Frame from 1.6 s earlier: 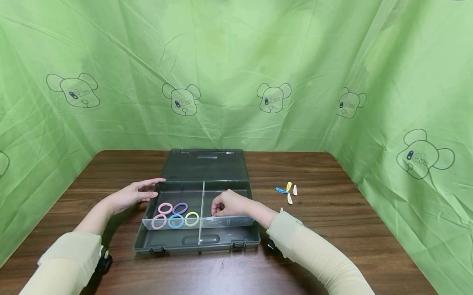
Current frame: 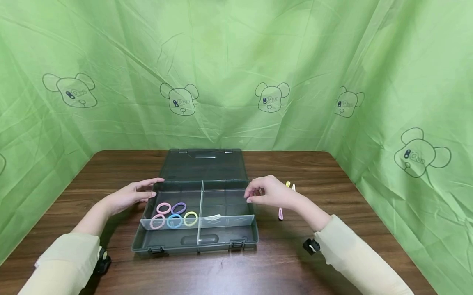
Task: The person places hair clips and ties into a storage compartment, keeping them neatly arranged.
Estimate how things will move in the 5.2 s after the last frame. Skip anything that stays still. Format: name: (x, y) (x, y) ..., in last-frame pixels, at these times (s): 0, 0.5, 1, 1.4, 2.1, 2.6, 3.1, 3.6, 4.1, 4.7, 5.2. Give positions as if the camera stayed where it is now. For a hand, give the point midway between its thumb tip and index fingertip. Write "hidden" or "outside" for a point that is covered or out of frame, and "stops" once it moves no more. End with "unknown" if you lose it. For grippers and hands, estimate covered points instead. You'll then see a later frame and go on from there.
pink snap hair clip: (281, 214) (281, 214) (281, 214) (280, 214) (281, 214) (280, 213) (278, 213) (278, 214) (277, 214) (272, 208) (263, 197)
right hand: (246, 202) (265, 203) (280, 208) (281, 213) (283, 213) (281, 212) (280, 215) (279, 217) (278, 217) (274, 209) (264, 199)

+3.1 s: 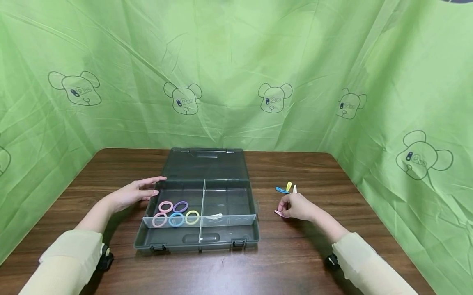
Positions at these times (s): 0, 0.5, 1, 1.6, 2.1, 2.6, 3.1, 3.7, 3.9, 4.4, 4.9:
pink snap hair clip: (280, 213) (279, 214) (279, 214) (274, 207) (265, 196) (252, 188) (238, 182) (222, 184) (219, 187) (216, 198) (214, 207)
right hand: (281, 215) (280, 217) (279, 217) (275, 209) (266, 198) (252, 190) (237, 184) (221, 184) (217, 188) (214, 199) (212, 209)

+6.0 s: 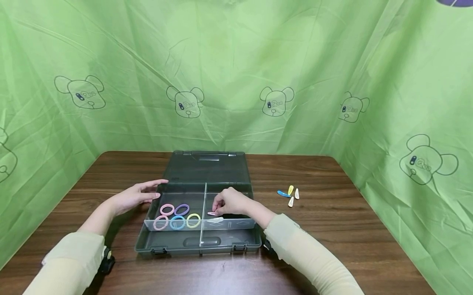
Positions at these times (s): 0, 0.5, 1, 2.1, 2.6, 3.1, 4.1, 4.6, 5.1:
right hand: (213, 215) (217, 209) (226, 205) (264, 191) (280, 191) (285, 193) (291, 201) stops

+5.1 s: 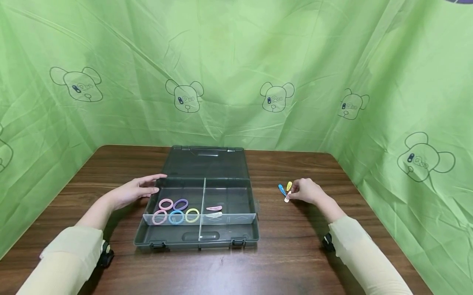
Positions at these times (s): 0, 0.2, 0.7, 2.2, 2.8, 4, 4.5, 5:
cream snap hair clip: (287, 197) (287, 197) (286, 196) (265, 183) (246, 177) (217, 190) (213, 198) (213, 200)
right hand: (290, 198) (289, 197) (287, 195) (262, 183) (246, 178) (217, 190) (213, 198) (213, 200)

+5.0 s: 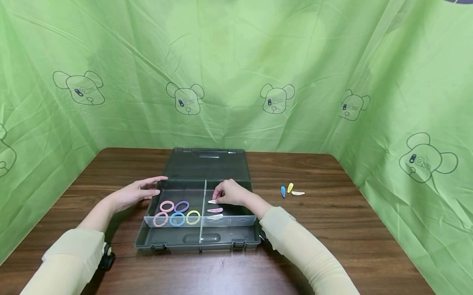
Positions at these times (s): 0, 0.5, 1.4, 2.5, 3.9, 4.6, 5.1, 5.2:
right hand: (214, 202) (214, 202) (230, 196) (274, 190) (281, 192) stops

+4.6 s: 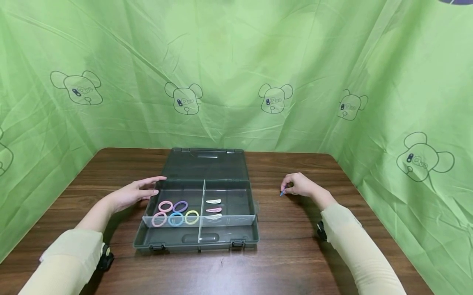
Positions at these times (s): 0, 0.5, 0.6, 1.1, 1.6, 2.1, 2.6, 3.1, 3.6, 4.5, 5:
blue snap hair clip: (282, 193) (281, 192) (280, 191) (276, 185) (267, 181) (256, 181) (246, 189) (237, 200) (234, 204) (234, 213) (234, 213)
right hand: (282, 193) (282, 192) (281, 191) (277, 186) (269, 183) (259, 182) (247, 189) (237, 201) (233, 205) (235, 214) (235, 214)

